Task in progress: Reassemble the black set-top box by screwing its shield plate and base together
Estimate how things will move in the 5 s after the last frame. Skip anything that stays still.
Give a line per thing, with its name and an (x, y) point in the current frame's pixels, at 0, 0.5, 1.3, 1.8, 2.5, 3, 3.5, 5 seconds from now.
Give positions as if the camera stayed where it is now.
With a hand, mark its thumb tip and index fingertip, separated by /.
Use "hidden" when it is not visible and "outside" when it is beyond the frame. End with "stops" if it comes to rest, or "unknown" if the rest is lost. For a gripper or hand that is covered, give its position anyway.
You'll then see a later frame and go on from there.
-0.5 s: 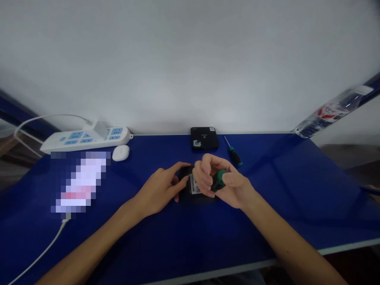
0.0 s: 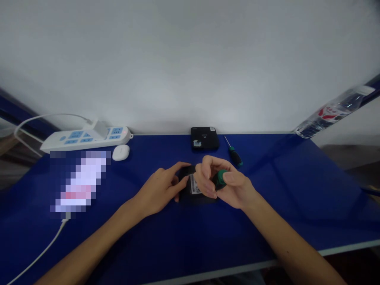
green and black screwdriver: (220, 179) (219, 177) (220, 175) (220, 176) (219, 178) (219, 178) (219, 179) (228, 161)
right hand: (222, 177)/(209, 180) (220, 174)/(210, 186) (220, 167)/(214, 192) (219, 169)/(212, 191) (218, 174)/(211, 194) (219, 172)/(210, 193) (218, 175)/(209, 193) (238, 138)/(222, 173)

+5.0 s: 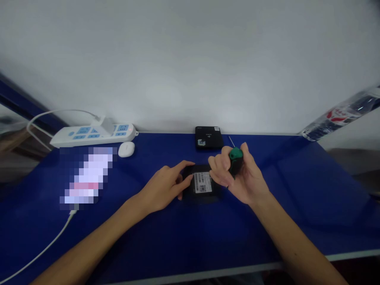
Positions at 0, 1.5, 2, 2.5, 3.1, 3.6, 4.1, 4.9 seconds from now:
green and black screwdriver: (235, 160) (247, 136) (245, 140) (239, 144) (241, 142) (233, 151) (231, 152) hidden
left hand: (195, 175)/(197, 167) (194, 175)/(197, 166) (194, 175)/(197, 166) (194, 174)/(197, 165) (194, 174)/(197, 165) (194, 174)/(197, 165) (195, 175)/(197, 165) (204, 204)/(206, 163)
right hand: (245, 138)/(228, 172) (247, 129)/(238, 132) (244, 131)/(240, 139) (235, 136)/(236, 141) (238, 142)/(237, 140) (231, 150)/(229, 149) (231, 149)/(230, 149) (219, 149)/(214, 152)

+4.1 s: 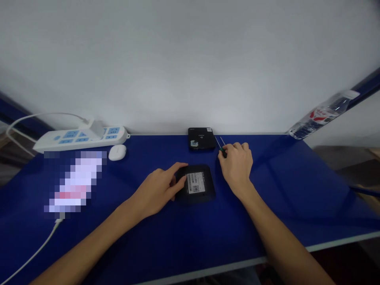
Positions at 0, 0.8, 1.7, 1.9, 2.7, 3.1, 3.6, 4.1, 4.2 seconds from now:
black set-top box: (195, 183) (195, 183) (186, 163) (187, 164) (184, 155) (184, 156) (185, 167) stops
left hand: (188, 176)/(190, 166) (197, 204)/(198, 164) (174, 166)/(174, 140) (161, 149)/(186, 154) (176, 155)/(181, 150) (181, 161)/(180, 152) (191, 171)/(188, 156) (186, 165)/(186, 156) (185, 164)/(185, 156)
right hand: (223, 150)/(222, 150) (210, 150)/(206, 153) (198, 165)/(186, 160) (197, 165)/(183, 165) (195, 161)/(192, 154) (200, 153)/(197, 151) (200, 152)/(197, 150) (197, 156)/(197, 149) (197, 156)/(196, 149)

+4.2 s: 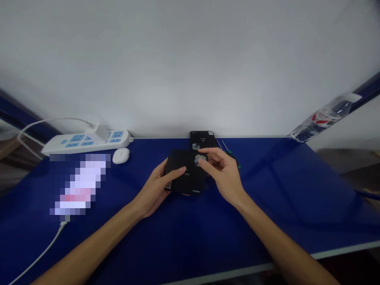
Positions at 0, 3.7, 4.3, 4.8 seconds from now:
left hand: (187, 167)/(188, 159) (174, 156)/(187, 160) (174, 157)/(186, 155) (179, 161)/(190, 161)

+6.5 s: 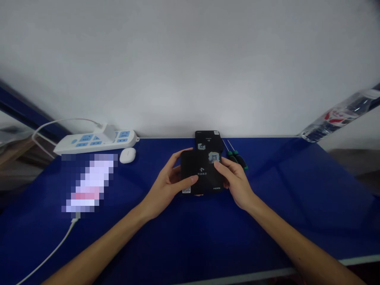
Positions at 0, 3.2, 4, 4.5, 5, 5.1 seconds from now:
left hand: (199, 176)/(194, 151) (191, 167)/(193, 159) (197, 173)/(197, 161) (197, 175)/(196, 157) (204, 200)/(191, 147) (205, 202)/(191, 147)

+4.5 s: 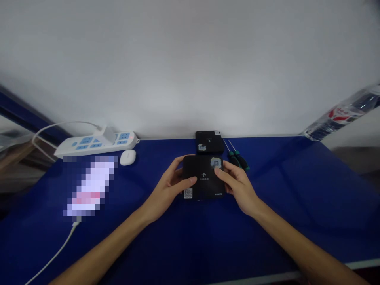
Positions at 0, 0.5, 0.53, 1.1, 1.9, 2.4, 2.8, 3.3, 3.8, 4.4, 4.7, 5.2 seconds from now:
left hand: (198, 177)/(196, 158) (206, 203)/(191, 148) (206, 205)/(191, 148) (207, 205)/(193, 150) (206, 205)/(199, 158) (206, 205)/(201, 156) (208, 207)/(194, 151) (207, 206)/(195, 157) (206, 202)/(195, 157) (206, 197)/(190, 153) (205, 196)/(188, 146) (206, 200)/(191, 148)
right hand: (213, 168)/(213, 174) (213, 167)/(211, 171) (214, 167)/(211, 171) (213, 168)/(209, 169) (212, 171)/(209, 173) (212, 170)/(210, 173) (213, 169)/(210, 172) (215, 170)/(211, 172) (215, 169)/(212, 172) (206, 184)/(205, 168) (207, 181)/(207, 169) (208, 181)/(208, 169)

